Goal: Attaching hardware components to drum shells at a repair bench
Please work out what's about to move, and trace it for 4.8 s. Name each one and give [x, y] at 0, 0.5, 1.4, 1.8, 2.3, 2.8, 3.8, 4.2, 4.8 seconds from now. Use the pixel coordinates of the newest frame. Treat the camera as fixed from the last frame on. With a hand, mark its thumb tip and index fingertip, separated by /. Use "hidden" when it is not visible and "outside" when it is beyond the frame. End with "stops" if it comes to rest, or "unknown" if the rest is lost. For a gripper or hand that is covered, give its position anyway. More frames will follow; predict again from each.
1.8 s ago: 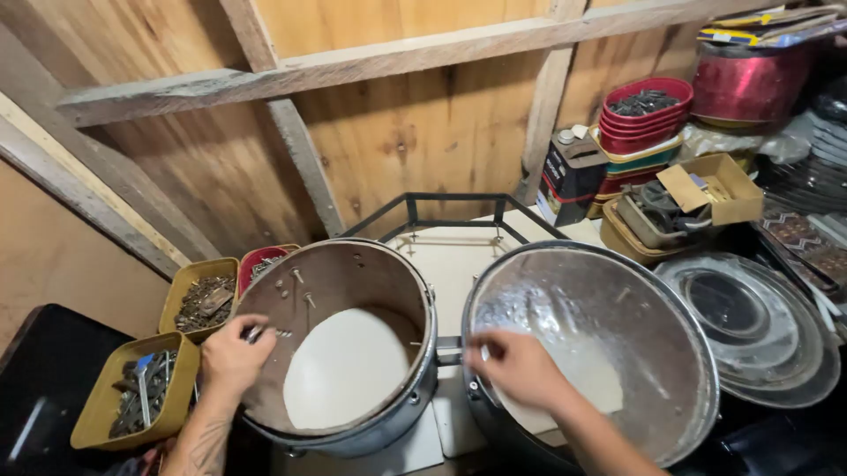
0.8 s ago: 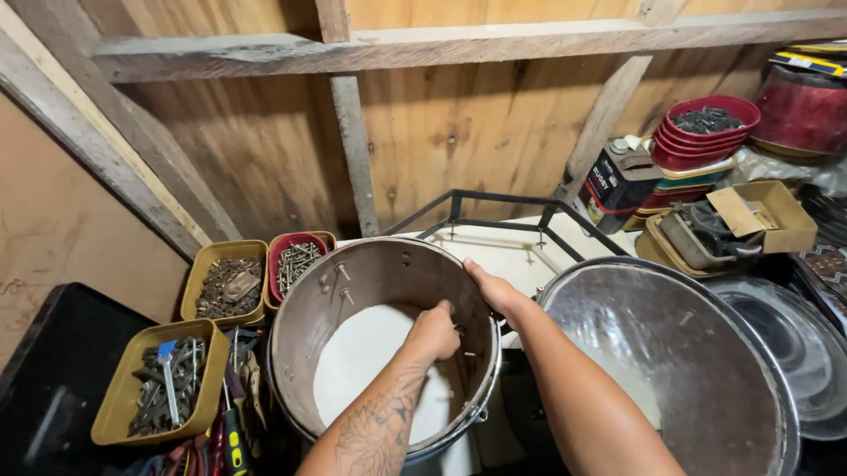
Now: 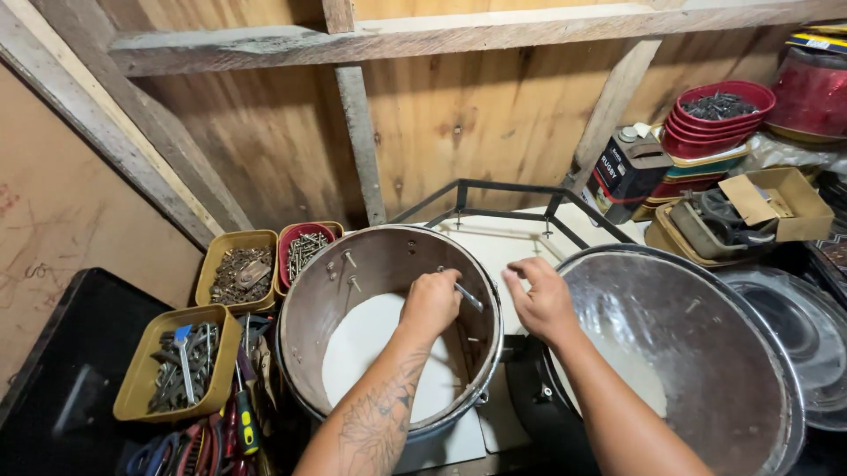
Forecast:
metal socket wrench: [463, 292] [452, 296] [451, 286] [448, 285] [445, 286] [450, 283] [450, 276] [451, 274] [454, 282]
left hand: [455, 292]/[460, 278] [459, 293]/[450, 301] [466, 288]/[457, 296] [457, 283]/[455, 295] [451, 281]/[454, 295] [458, 283]/[456, 293] [459, 277]/[462, 295] [462, 284]/[459, 289] [473, 312]/[468, 309]

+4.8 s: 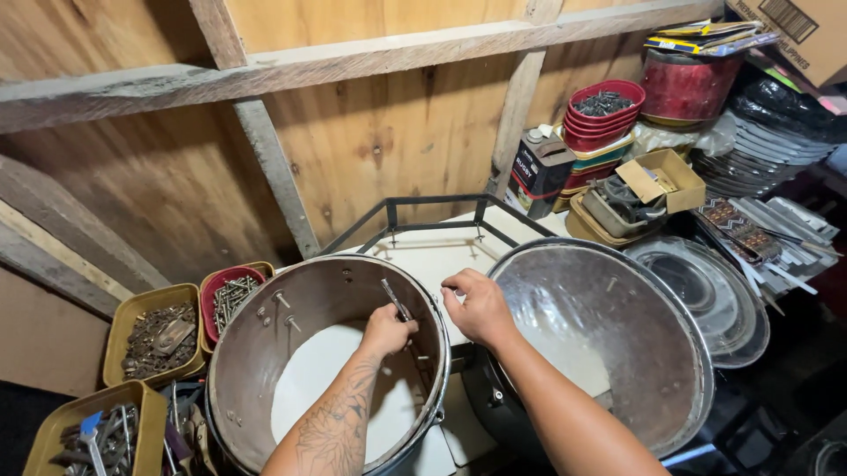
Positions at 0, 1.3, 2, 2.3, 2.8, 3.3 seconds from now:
metal socket wrench: [396, 301] [399, 304] [403, 312] [402, 311] [406, 317] [364, 301]
left hand: [419, 328]/[415, 326] [417, 324]/[414, 317] [413, 328]/[410, 325] [414, 326]/[414, 322] [416, 330]/[411, 329] [391, 314]/[389, 318]

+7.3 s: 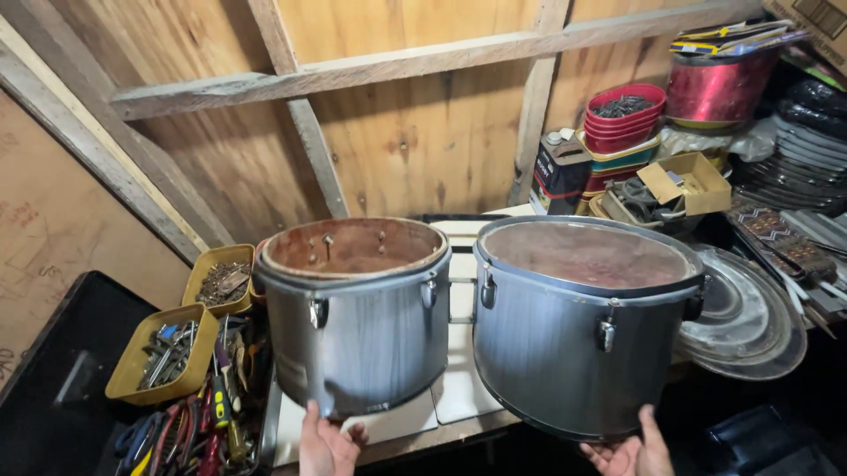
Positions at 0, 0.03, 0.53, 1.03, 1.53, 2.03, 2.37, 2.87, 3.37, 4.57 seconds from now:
joined pair of grey drum shells on metal frame: [474, 320] [474, 323] [481, 311] [490, 295] [482, 219] [479, 213] [482, 211] [484, 215] [493, 232] [479, 260]

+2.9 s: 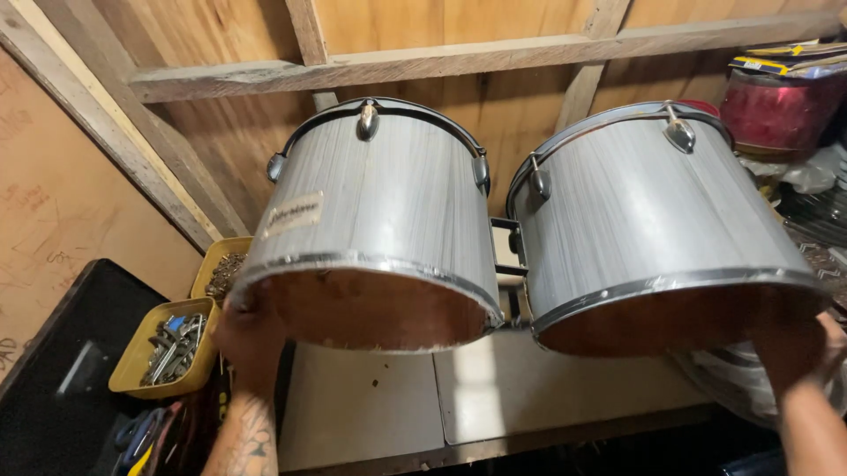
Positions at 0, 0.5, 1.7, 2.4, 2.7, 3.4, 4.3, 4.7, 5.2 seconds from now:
joined pair of grey drum shells on metal frame: [513, 241] [521, 260] [501, 284] [493, 279] [487, 280] [483, 277] [499, 260] [501, 261] [495, 276]
left hand: [272, 282]/[254, 287] [253, 264]/[249, 286] [294, 248]/[282, 255] [308, 271]/[292, 261] [311, 371]/[322, 379] [357, 423]/[354, 406] [414, 423]/[405, 390] [401, 362]/[396, 340] [372, 411]/[342, 377]
right hand: [762, 293]/[779, 321] [809, 248]/[802, 231] [694, 254]/[710, 270] [664, 262]/[682, 252] [538, 355]/[536, 366] [381, 344]/[390, 343] [387, 304]/[396, 293] [386, 300]/[397, 289] [382, 325]/[391, 315]

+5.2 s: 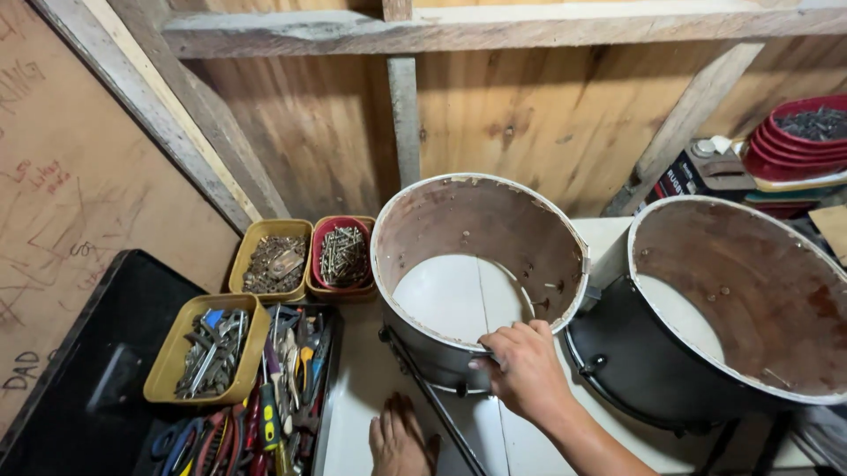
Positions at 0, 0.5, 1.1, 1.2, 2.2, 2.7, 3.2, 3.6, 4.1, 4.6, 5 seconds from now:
joined pair of grey drum shells on metal frame: [593, 301] [591, 312] [577, 306] stops
left hand: [434, 437]/[403, 397] [410, 458]/[383, 422] [441, 445]/[427, 412] [454, 453]/[440, 422] outside outside outside outside outside outside outside
right hand: [471, 363]/[483, 351] [508, 364]/[519, 330] outside outside [532, 474]/outside outside/[508, 456] [527, 469]/[513, 453] [526, 470]/[511, 451] [521, 475]/[508, 452] outside/[509, 453] outside/[506, 450]

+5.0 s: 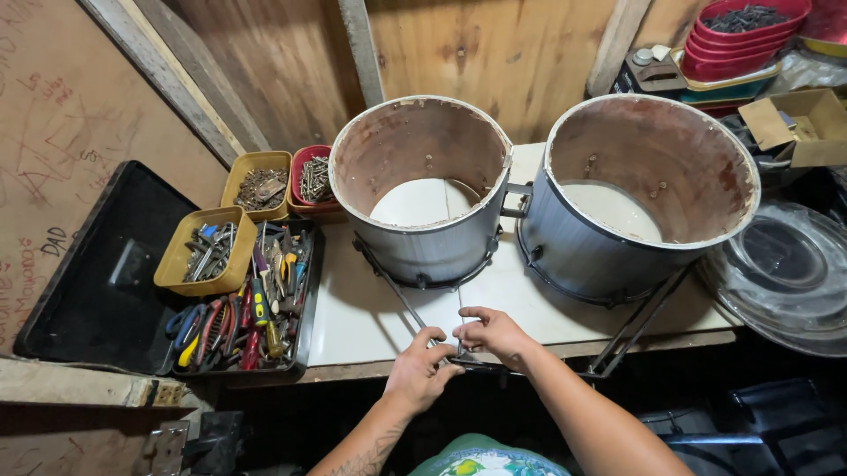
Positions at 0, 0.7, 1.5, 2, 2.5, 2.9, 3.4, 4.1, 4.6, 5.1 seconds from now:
right hand: [458, 335]/[458, 315] [462, 337]/[456, 315] [456, 333]/[456, 315] [461, 338]/[455, 315] [469, 318]/[459, 315] [478, 311]/[461, 314] [474, 312]/[460, 317] stops

